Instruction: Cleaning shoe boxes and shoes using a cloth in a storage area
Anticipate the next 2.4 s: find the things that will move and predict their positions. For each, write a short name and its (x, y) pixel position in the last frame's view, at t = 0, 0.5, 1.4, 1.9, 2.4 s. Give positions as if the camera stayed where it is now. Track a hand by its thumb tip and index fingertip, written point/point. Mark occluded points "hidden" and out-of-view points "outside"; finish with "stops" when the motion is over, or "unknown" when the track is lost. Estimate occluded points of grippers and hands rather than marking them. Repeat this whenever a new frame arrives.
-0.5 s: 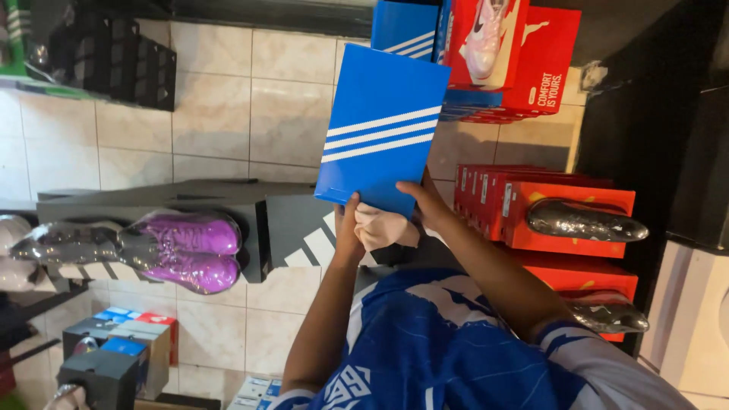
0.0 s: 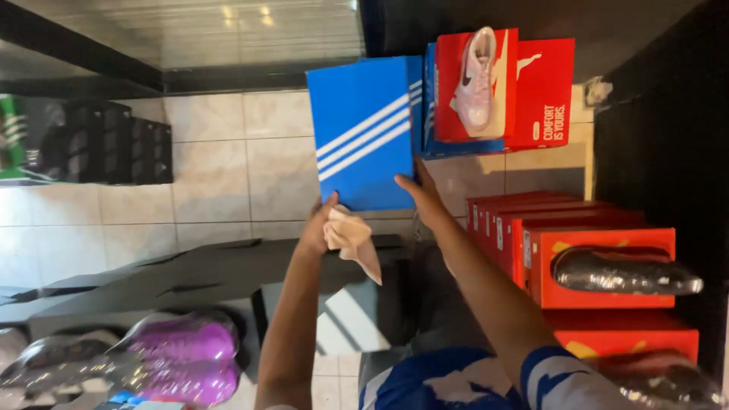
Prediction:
blue shoe box with white stripes: (362, 134) (393, 95) (404, 105) (416, 135) (416, 135)
beige cloth: (351, 237) (366, 176) (379, 165) (355, 177) (466, 406)
left hand: (341, 193)/(336, 193) (361, 147)/(353, 149) (368, 134)/(367, 141) (347, 154)/(332, 150) (463, 391)/(467, 373)
right hand: (390, 178)/(409, 148) (400, 166)/(425, 150) (416, 143)/(407, 138) (430, 220)/(434, 205) (483, 396)/(463, 388)

